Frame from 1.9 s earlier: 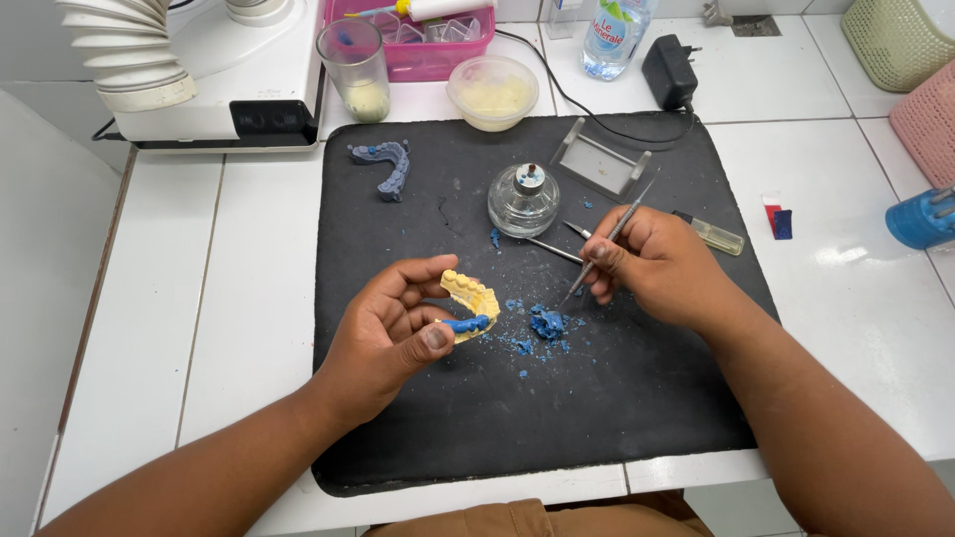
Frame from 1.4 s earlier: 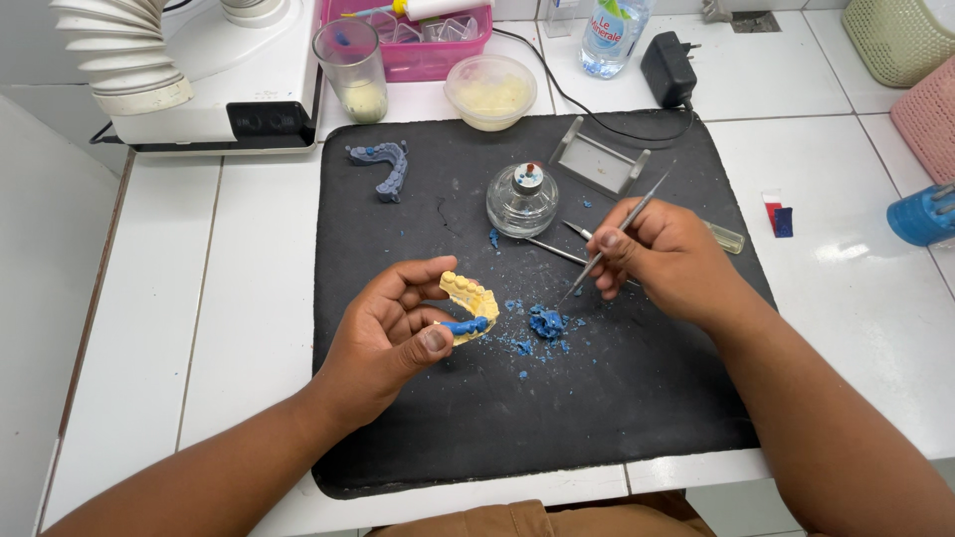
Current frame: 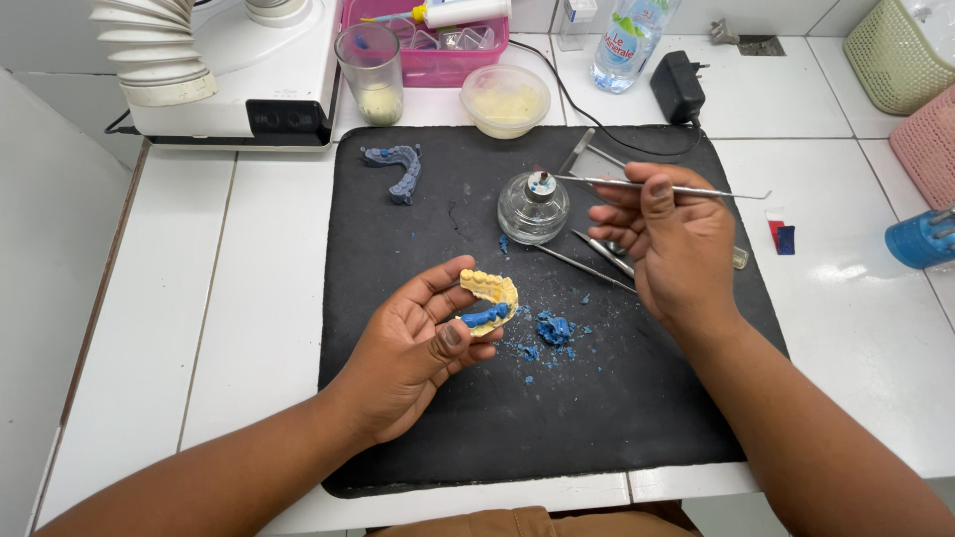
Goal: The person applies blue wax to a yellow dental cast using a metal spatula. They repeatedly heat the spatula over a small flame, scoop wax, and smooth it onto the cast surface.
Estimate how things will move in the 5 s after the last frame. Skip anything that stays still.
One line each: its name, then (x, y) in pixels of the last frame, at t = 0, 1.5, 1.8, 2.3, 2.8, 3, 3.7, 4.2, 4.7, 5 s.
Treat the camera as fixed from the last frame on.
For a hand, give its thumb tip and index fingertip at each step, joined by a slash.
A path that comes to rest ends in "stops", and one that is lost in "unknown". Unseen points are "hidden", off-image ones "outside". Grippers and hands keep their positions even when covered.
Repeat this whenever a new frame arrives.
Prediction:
yellow dental cast with blue wax: (491, 303) (507, 333) (508, 334) (510, 335) (510, 336) (509, 337) (508, 338) (509, 339) (515, 344) (515, 343)
double-ended metal wax spatula: (657, 186) (676, 345) (677, 346) (680, 348) (682, 351) (681, 352) (682, 354) (684, 356) (689, 334) (698, 353)
left hand: (467, 321)/(470, 265) (464, 336)/(496, 304) (466, 335)/(497, 305) (467, 338)/(499, 306) (466, 337)/(500, 307) (465, 338)/(500, 307) (464, 339)/(499, 310) (464, 337)/(501, 310) (472, 354)/(502, 310) (482, 375)/(493, 300)
right hand: (659, 181)/(631, 172) (591, 352)/(611, 334) (592, 353)/(610, 336) (591, 355)/(613, 338) (592, 359)/(614, 343) (592, 359)/(614, 343) (589, 362)/(614, 346) (591, 365)/(616, 346) (627, 349)/(646, 341) (625, 367)/(652, 358)

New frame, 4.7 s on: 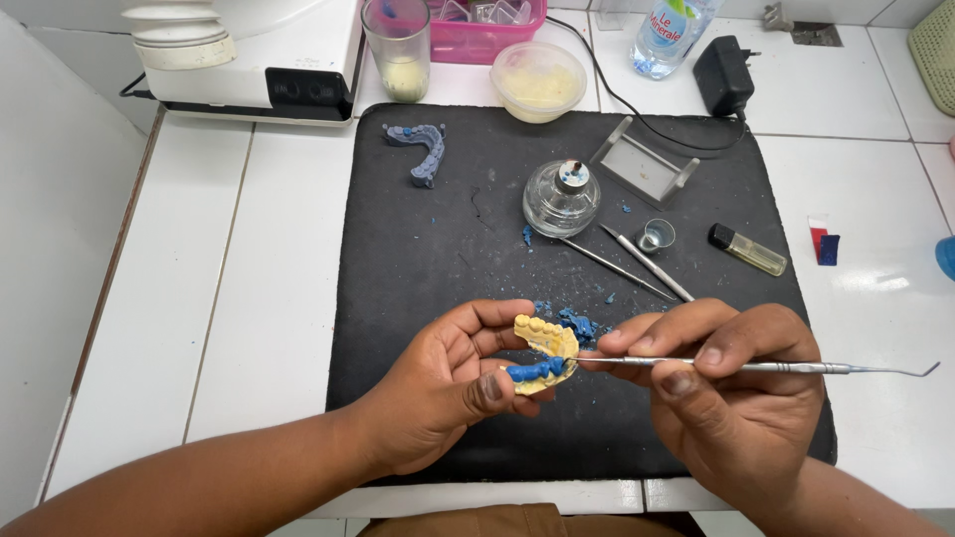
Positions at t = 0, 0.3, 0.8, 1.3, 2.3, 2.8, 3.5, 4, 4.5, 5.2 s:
yellow dental cast with blue wax: (546, 354) (548, 353) (554, 371) (556, 366) (517, 324) (517, 329) (517, 325) (518, 328) (518, 329) (526, 332)
double-ended metal wax spatula: (754, 365) (762, 388) (759, 390) (759, 378) (679, 259) (675, 256) (739, 226) (710, 238) (666, 261) (731, 206)
left hand: (504, 366)/(531, 312) (513, 390)/(524, 303) (522, 441)/(525, 316) (530, 436)/(520, 316) (488, 342)/(495, 281) (486, 348)/(496, 287) (488, 340)/(497, 284) (488, 338)/(497, 287) (490, 338)/(498, 288) (504, 345)/(507, 289)
right hand: (678, 374)/(701, 368) (673, 393)/(707, 388) (685, 400)/(719, 391) (681, 388)/(716, 379) (629, 289)/(645, 283) (629, 290)/(645, 286) (676, 246)/(689, 237) (656, 257)/(678, 250) (623, 285)/(640, 278) (669, 193)/(691, 188)

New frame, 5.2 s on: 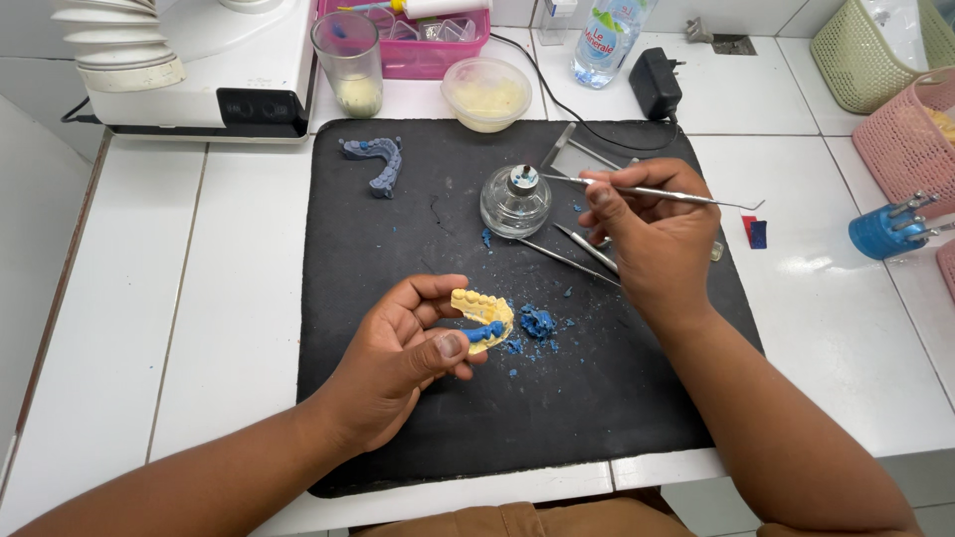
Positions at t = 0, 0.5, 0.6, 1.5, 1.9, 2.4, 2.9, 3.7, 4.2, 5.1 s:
yellow dental cast with blue wax: (483, 321) (490, 320) (491, 321) (487, 327) (492, 340) (493, 342) (493, 344) (495, 344) (496, 344) (474, 319)
double-ended metal wax spatula: (654, 192) (625, 185) (626, 184) (648, 298) (669, 350) (666, 358) (669, 360) (668, 361) (669, 361) (669, 257)
left hand: (461, 332)/(464, 284) (466, 334)/(468, 286) (467, 334)/(468, 286) (437, 323)/(478, 305) (447, 340)/(479, 313) (449, 341)/(479, 314) (452, 343)/(481, 318) (454, 344)/(482, 319) (455, 343)/(483, 319) (430, 316)/(460, 296)
right hand: (601, 184)/(620, 180) (576, 174)/(587, 173) (575, 172)/(588, 172) (605, 311)/(619, 295) (586, 356)/(608, 337) (578, 366)/(597, 348) (577, 367)/(595, 349) (578, 369)/(597, 351) (578, 369)/(600, 351) (597, 287)/(617, 281)

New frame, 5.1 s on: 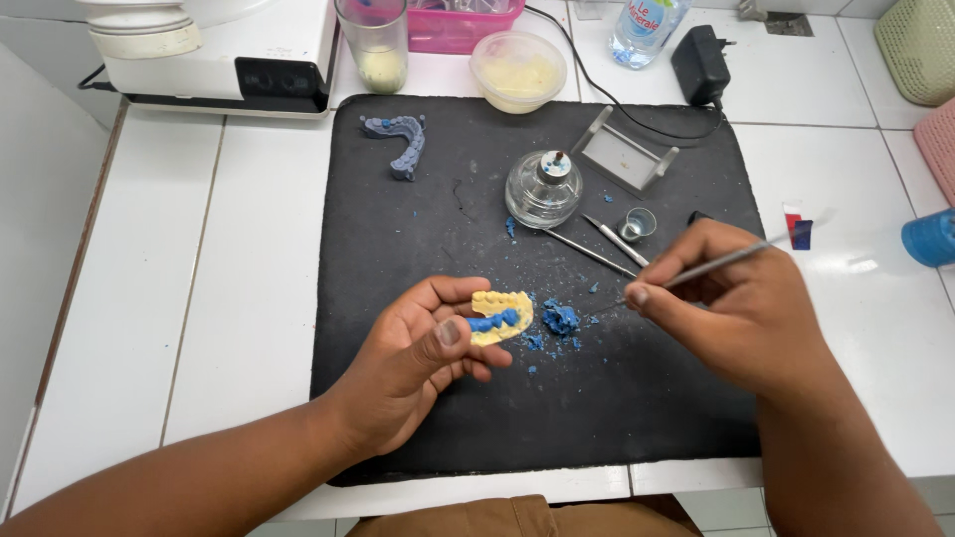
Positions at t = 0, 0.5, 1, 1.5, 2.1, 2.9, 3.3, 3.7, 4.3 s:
double-ended metal wax spatula: (719, 261) (673, 254) (666, 253) (692, 245) (681, 171) (666, 165) (665, 173) (651, 240) (643, 248)
right hand: (636, 290)/(658, 284) (621, 290)/(639, 289) (621, 289)/(634, 287) (633, 278)/(651, 274) (628, 155)/(642, 155) (624, 149)/(630, 151) (641, 163)/(646, 168) (613, 264)/(623, 259) (599, 276)/(608, 270)

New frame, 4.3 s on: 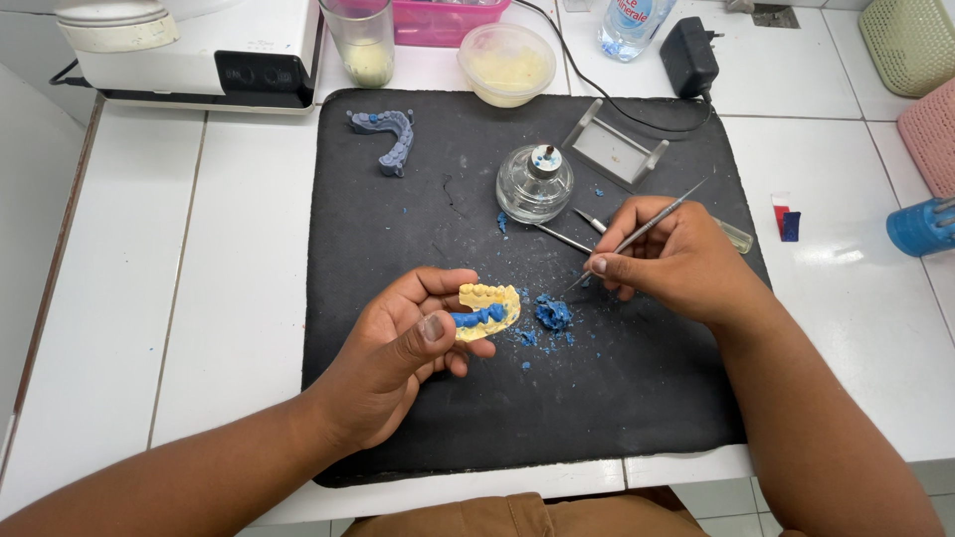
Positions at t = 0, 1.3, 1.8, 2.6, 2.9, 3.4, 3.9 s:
yellow dental cast with blue wax: (489, 312) (508, 312) (501, 301) (506, 314) stops
double-ended metal wax spatula: (639, 234) (657, 166) (679, 198) (685, 354) (687, 358) stops
left hand: (443, 309)/(471, 282) (472, 314)/(487, 278) (457, 296)/(486, 278) (465, 315)/(492, 286) (470, 321)/(493, 288) stops
right hand: (596, 263)/(604, 257) (604, 154)/(615, 151) (639, 185)/(649, 180) (598, 343)/(623, 334) (599, 348)/(624, 336) stops

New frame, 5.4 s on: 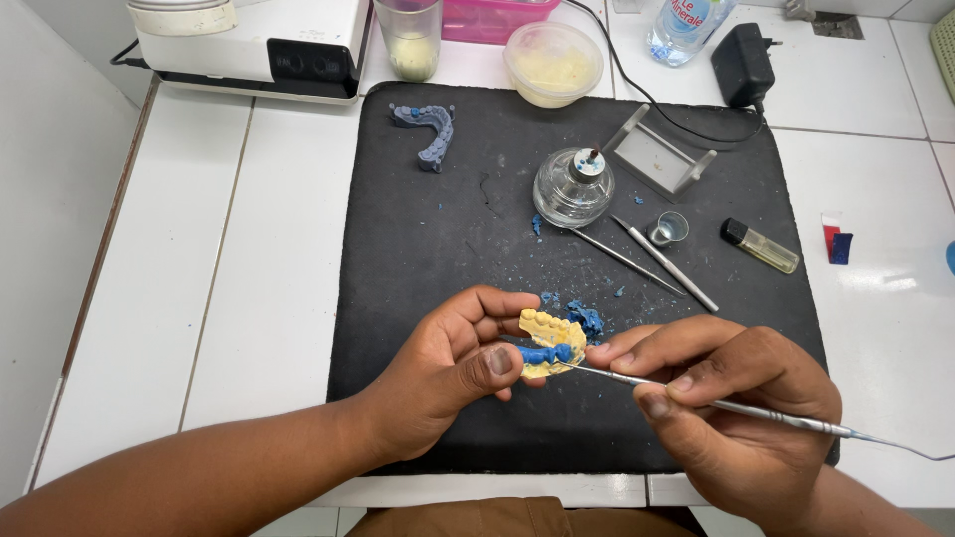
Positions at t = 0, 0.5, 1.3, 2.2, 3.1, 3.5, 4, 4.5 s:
yellow dental cast with blue wax: (554, 343) (553, 344) (554, 344) (557, 351) (562, 353) (528, 300) (531, 304) (533, 306)
double-ended metal wax spatula: (761, 413) (760, 414) (758, 420) (771, 398) (769, 361) (731, 258) (716, 279) (711, 281)
left hand: (513, 342)/(539, 310) (514, 342)/(538, 310) (514, 342)/(537, 310) (516, 369)/(536, 308) (535, 423)/(528, 304) (518, 347)/(498, 254) (520, 351)/(503, 261) (519, 352)/(505, 262)
right hand: (651, 394)/(681, 386) (651, 398)/(681, 390) (650, 405)/(679, 397) (681, 387)/(714, 383) (689, 359)/(720, 346) (664, 274)/(685, 277) (648, 302)/(670, 306) (646, 305)/(667, 308)

